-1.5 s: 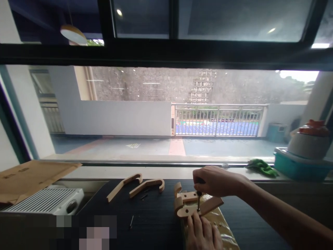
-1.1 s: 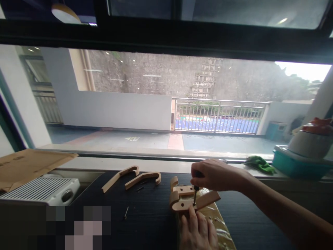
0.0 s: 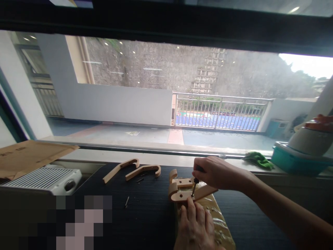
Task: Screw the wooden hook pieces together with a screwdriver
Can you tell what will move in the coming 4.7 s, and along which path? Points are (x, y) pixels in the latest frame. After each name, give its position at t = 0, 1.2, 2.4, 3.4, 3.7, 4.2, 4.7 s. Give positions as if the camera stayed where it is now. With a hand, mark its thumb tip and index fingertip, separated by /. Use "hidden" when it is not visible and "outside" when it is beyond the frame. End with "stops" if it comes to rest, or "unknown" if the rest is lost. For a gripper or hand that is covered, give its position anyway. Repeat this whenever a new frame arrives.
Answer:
left hand: (233, 248)/(208, 211) (229, 247)/(208, 210) (227, 249)/(209, 211) stops

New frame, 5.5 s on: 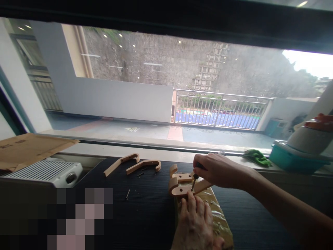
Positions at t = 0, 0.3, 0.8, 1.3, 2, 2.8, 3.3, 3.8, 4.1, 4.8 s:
left hand: (223, 238)/(207, 204) (223, 240)/(209, 204) (222, 239)/(208, 203) (223, 236)/(208, 204) (201, 205)/(204, 205) (204, 212)/(206, 204) (212, 219)/(208, 205) (216, 233)/(207, 205) (224, 236)/(208, 203) (224, 236)/(209, 203)
right hand: (197, 170)/(199, 172) (196, 170)/(198, 173) (195, 168)/(196, 171) (191, 164)/(196, 171) (193, 167)/(191, 168) (196, 163)/(194, 166) (197, 165)/(192, 160) (195, 164)/(194, 166) (195, 164)/(191, 167) (198, 163)/(195, 167)

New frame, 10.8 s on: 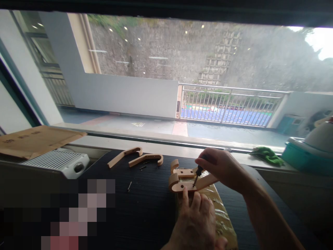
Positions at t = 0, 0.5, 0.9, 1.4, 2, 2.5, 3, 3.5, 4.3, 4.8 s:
right hand: (196, 160)/(200, 165) (202, 160)/(195, 158) (200, 158)/(198, 161) (200, 158)/(197, 161) (200, 161)/(199, 164) (198, 163)/(193, 161) (197, 160)/(199, 163) (200, 160)/(201, 164) (196, 163)/(197, 167) (196, 161)/(193, 164)

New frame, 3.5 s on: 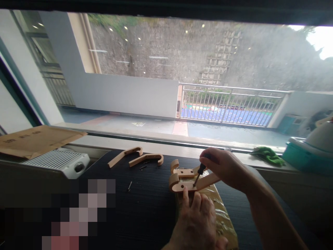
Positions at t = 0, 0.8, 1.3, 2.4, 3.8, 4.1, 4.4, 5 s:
right hand: (201, 160)/(202, 163) (197, 163)/(197, 167) (197, 161)/(194, 164) (200, 162)/(197, 164) (200, 162)/(194, 160) stops

